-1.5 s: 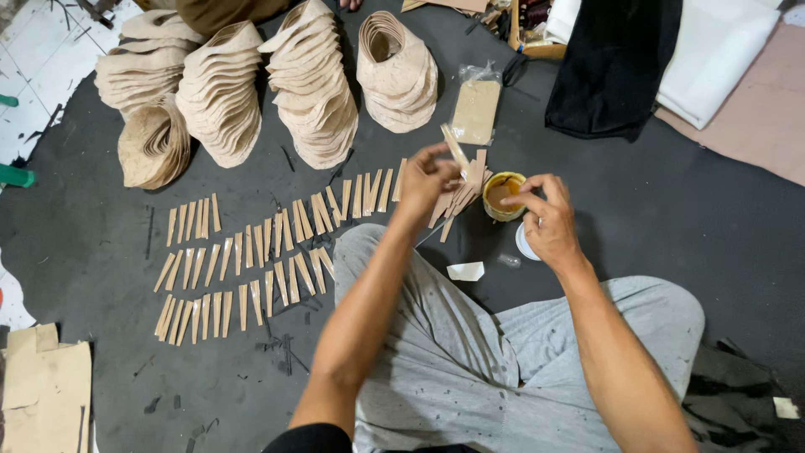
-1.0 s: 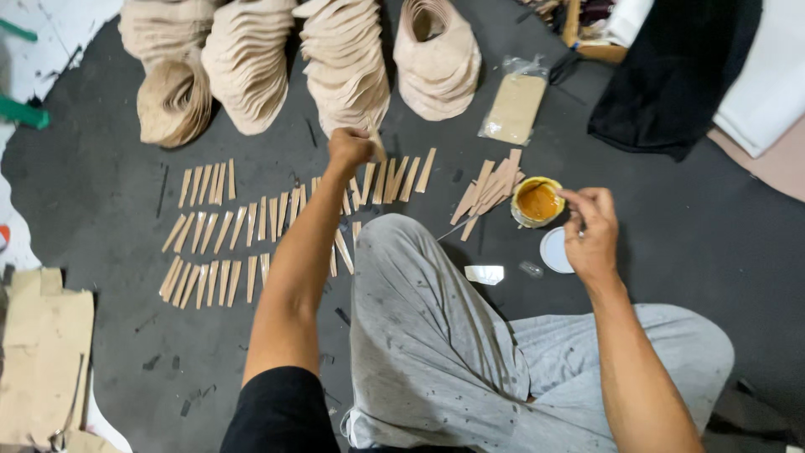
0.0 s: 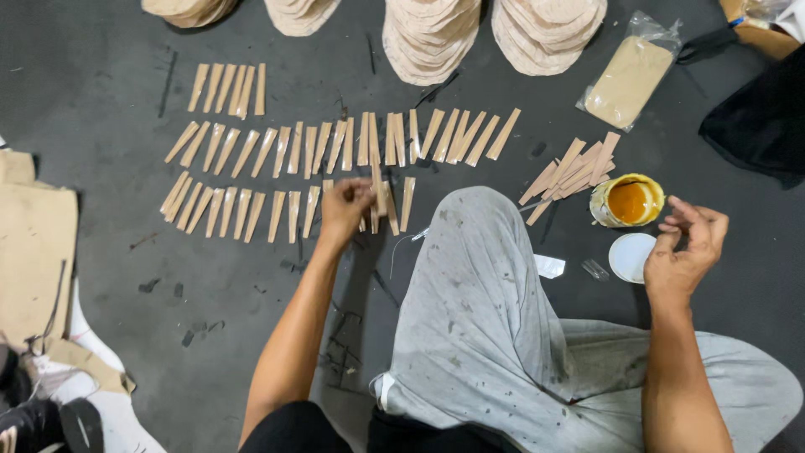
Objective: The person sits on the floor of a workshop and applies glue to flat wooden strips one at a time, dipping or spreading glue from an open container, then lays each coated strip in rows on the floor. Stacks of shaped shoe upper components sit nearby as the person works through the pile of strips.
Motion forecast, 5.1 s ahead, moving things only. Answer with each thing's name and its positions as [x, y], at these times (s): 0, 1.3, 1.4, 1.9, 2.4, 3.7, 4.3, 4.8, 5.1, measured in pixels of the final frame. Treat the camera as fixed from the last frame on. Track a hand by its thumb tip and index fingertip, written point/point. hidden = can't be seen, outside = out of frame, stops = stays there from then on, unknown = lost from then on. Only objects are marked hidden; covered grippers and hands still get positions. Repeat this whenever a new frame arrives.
tapered tan strip: [379, 189] [430, 202] stops
tapered tan strip: hidden hidden hidden hidden hidden [636, 163] [635, 173] [644, 211] [650, 211]
left hand: [371, 194]/[371, 185] [432, 220]/[436, 198] [467, 189]/[472, 174] [605, 140]/[594, 128] [576, 149]/[559, 135] [627, 169]/[630, 156] [625, 181]/[631, 152] [632, 217]/[650, 187] [638, 216]/[654, 188]
right hand: [680, 234]/[668, 206] [699, 260]/[718, 221] [679, 245]/[693, 209] [689, 235]/[704, 198] [675, 235]/[693, 197] [667, 235]/[656, 192] [652, 236]/[642, 216] [672, 238]/[694, 193] [671, 242]/[680, 195]

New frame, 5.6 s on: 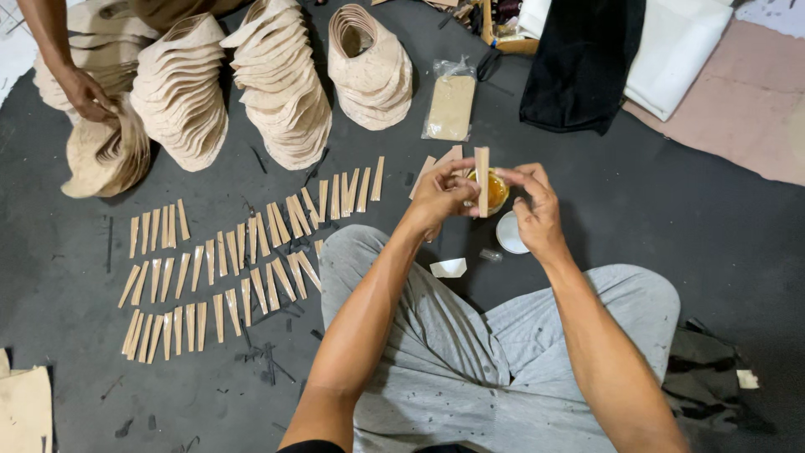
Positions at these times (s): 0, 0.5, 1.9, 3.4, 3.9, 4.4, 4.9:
tapered tan strip: [482, 181] [488, 188] [288, 224] hidden hidden hidden hidden
tapered tan strip: hidden hidden hidden hidden hidden [461, 125] [439, 179]
left hand: [474, 188]/[475, 163] [479, 192]/[487, 172] [286, 224]/[284, 220] [439, 124]/[442, 110] [462, 153]/[449, 149] [466, 127]/[454, 120] [437, 182]/[448, 170]
right hand: [519, 205]/[498, 176] [521, 207]/[489, 182] [511, 189]/[496, 163] [512, 190]/[502, 160] [511, 195]/[492, 164] [507, 201]/[493, 171] [505, 211]/[484, 185]

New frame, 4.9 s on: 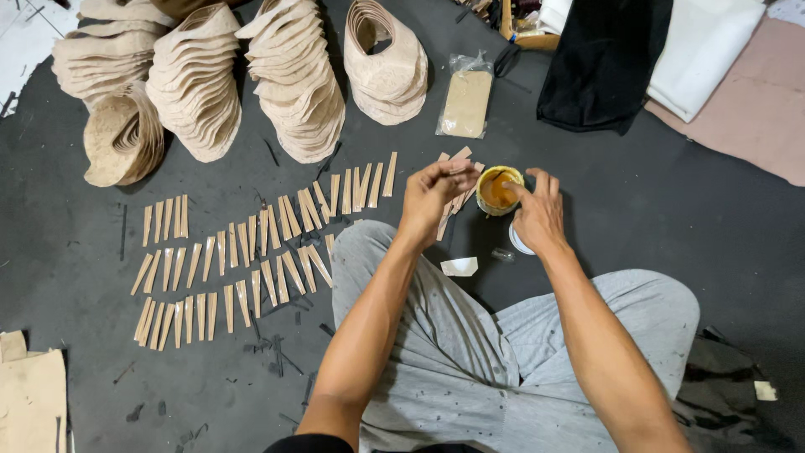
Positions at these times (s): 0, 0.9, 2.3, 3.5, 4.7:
tapered tan strip: [458, 174] [495, 196] [504, 198] [503, 190] [485, 173]
left hand: [456, 177]/[467, 164] [491, 195]/[494, 189] [497, 209]/[503, 182] [493, 196]/[500, 177] [477, 176]/[483, 167]
right hand: [524, 209]/[504, 181] [524, 188]/[529, 156] [528, 199]/[511, 174] [539, 206]/[510, 173] [537, 206]/[510, 188]

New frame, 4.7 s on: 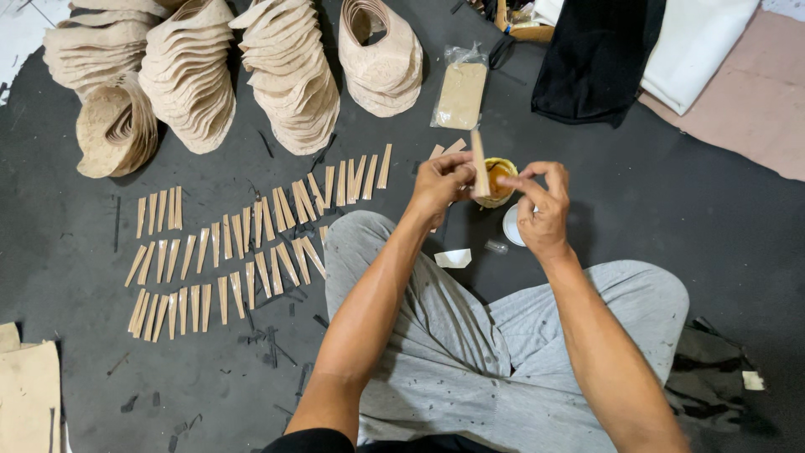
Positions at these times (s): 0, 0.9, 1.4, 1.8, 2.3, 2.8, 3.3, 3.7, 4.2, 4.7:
tapered tan strip: [479, 164] [485, 170] [500, 186] [461, 134] [308, 226] [368, 213] [371, 210] [365, 209] hidden hidden
left hand: [471, 166]/[477, 158] [476, 174]/[484, 157] [489, 189]/[504, 166] [451, 143]/[449, 122] [304, 229]/[299, 225] [368, 227]/[367, 224] [375, 226]/[371, 225] [373, 218]/[363, 214] [383, 112]/[381, 107] [450, 142]/[446, 135]
right hand: [530, 195]/[502, 176] [519, 195]/[490, 186] [537, 190]/[507, 167] [546, 189]/[529, 148] [543, 182]/[528, 150] [550, 188]/[534, 160] [549, 185]/[533, 153] [551, 180]/[538, 146] [534, 177]/[532, 135] [533, 181]/[531, 140]

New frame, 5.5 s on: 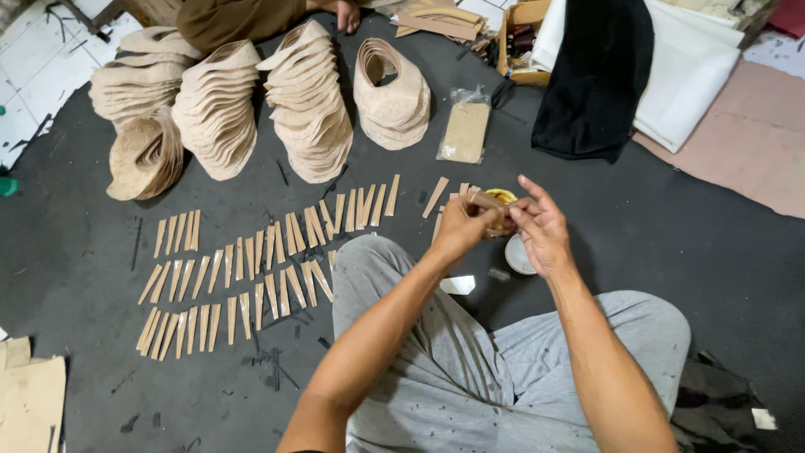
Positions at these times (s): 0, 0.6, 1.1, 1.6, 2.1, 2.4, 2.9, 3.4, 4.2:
tapered tan strip: [491, 204] [496, 246] [477, 200] [479, 200] [502, 221] [499, 213] [497, 212] [499, 214] [476, 195]
left hand: [496, 211]/[498, 210] [496, 245]/[498, 235] [472, 207]/[472, 196] [473, 209]/[473, 190] [496, 229]/[501, 203] [489, 219]/[495, 196] [488, 221]/[492, 199] [491, 222]/[497, 199] [469, 199]/[465, 183]
right hand: [514, 207]/[521, 174] [508, 218]/[516, 183] [521, 232]/[503, 205] [514, 229]/[503, 217] [526, 225]/[511, 193] [527, 229]/[503, 208] [529, 228]/[508, 205] [530, 234]/[501, 210] [523, 229]/[493, 217]

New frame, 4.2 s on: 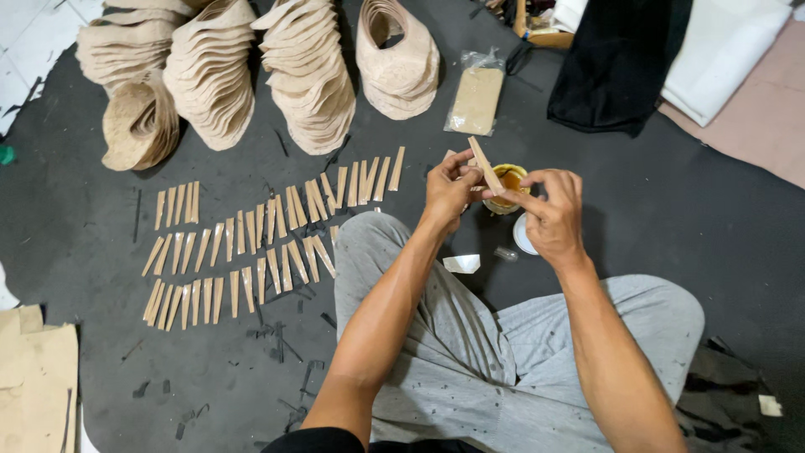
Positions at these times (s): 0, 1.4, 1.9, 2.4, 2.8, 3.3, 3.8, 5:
tapered tan strip: [485, 166] [396, 131] [333, 235] [386, 222] [384, 204] stops
tapered tan strip: [442, 167] [442, 167] [442, 167] [442, 167] [442, 167] [442, 167] [442, 167] [456, 148]
left hand: [478, 170]/[474, 153] [385, 142]/[377, 123] [329, 234]/[325, 225] [387, 224]/[386, 214] [392, 214]/[390, 215] [391, 209]/[388, 207] [370, 128]/[368, 115] [458, 155]/[457, 138]
right hand: [535, 204]/[503, 190] [541, 205]/[515, 179] [540, 195]/[523, 162] [544, 198]/[532, 160] [539, 198]/[528, 165] [536, 196]/[527, 160] stops

